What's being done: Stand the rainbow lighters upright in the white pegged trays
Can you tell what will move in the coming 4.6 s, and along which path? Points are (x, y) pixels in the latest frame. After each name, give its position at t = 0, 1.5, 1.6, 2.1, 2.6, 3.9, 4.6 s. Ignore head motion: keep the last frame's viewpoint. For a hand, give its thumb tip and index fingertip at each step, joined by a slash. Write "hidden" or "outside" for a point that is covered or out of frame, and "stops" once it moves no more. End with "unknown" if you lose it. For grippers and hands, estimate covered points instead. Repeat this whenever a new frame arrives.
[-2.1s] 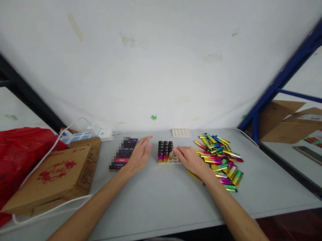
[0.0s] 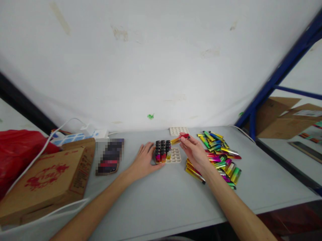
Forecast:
red-gold lighter: (180, 139) (180, 151) (179, 149) (177, 150) (170, 157) (167, 158) (167, 158)
green-gold lighter: hidden hidden hidden hidden hidden (206, 136) (194, 141)
right hand: (181, 137)/(180, 135) (177, 138)/(178, 156) (177, 137)/(174, 154) (172, 148)/(174, 149) (165, 155)/(172, 156) (204, 137)/(207, 132) (195, 143)/(193, 142)

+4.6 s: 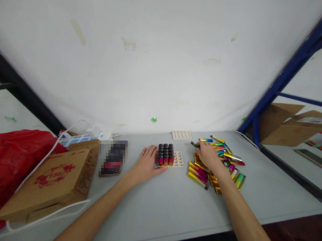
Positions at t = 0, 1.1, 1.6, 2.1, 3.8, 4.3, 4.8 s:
green-gold lighter: (196, 145) (186, 149) (188, 151) (186, 150) (175, 152) stops
green-gold lighter: hidden hidden hidden hidden (200, 145) (195, 141) (188, 148)
right hand: (198, 148)/(195, 146) (184, 138)/(183, 154) (185, 143)/(188, 157) (184, 139)/(181, 154) (200, 148)/(196, 141) (194, 136)/(195, 139) (182, 144)/(183, 141)

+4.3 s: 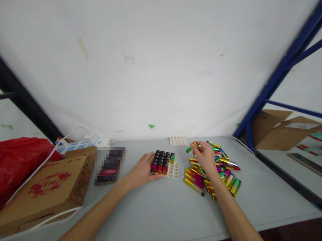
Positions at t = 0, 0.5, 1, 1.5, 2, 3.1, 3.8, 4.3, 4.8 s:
green-gold lighter: (192, 147) (184, 154) (184, 153) (187, 155) (185, 154) (175, 159) (172, 161) stops
blue-gold lighter: hidden (199, 154) (199, 154) (199, 154) (199, 154) (199, 154) (194, 153) (193, 153) (192, 147)
right hand: (189, 142)/(191, 145) (178, 150)/(179, 147) (178, 148)/(181, 160) (178, 150)/(185, 161) (177, 149)/(182, 160) (169, 160)/(177, 168) (192, 146)/(192, 151) (193, 154)/(192, 148) (190, 147)/(189, 148)

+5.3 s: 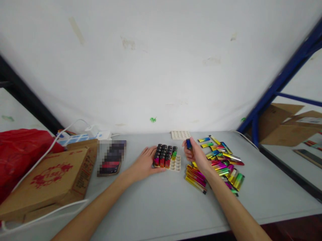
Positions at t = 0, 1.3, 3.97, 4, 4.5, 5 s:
blue-gold lighter: (190, 146) (185, 151) (174, 157) stops
right hand: (188, 137)/(185, 148) (185, 139)/(181, 155) (209, 142)/(210, 138) (209, 142)/(211, 138) (201, 143)/(201, 140) (203, 137)/(200, 136)

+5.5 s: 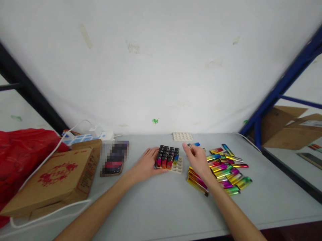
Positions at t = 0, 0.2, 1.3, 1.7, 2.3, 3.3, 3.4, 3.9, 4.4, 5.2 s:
silver-gold lighter: (192, 149) (187, 153) (187, 149) (185, 155) (178, 156) (176, 160) stops
green-gold lighter: hidden hidden (198, 150) (198, 150) (198, 150) hidden hidden (197, 149) (200, 144) (190, 148)
right hand: (183, 142)/(191, 156) (178, 147)/(188, 160) (181, 148)/(182, 154) (178, 152)/(186, 161) (174, 157)/(180, 165) (192, 146)/(192, 150) (197, 148)/(195, 148) (204, 150)/(198, 147) (200, 144)/(203, 143) (182, 144)/(187, 155)

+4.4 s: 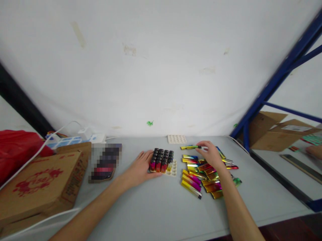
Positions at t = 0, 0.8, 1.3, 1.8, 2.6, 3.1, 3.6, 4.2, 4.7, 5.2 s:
green-gold lighter: (194, 147) (184, 152) (184, 155) (180, 158) (170, 165) (166, 172) stops
blue-gold lighter: (186, 147) (186, 147) (186, 147) (186, 147) (186, 147) (186, 148) (189, 142) (186, 151) (186, 153) (186, 155)
right hand: (194, 148)/(196, 146) (177, 148)/(181, 158) (176, 150)/(182, 161) (174, 156)/(180, 165) (169, 167)/(177, 172) (190, 150)/(185, 146) (189, 146)/(187, 143) (185, 142)/(181, 147) unknown

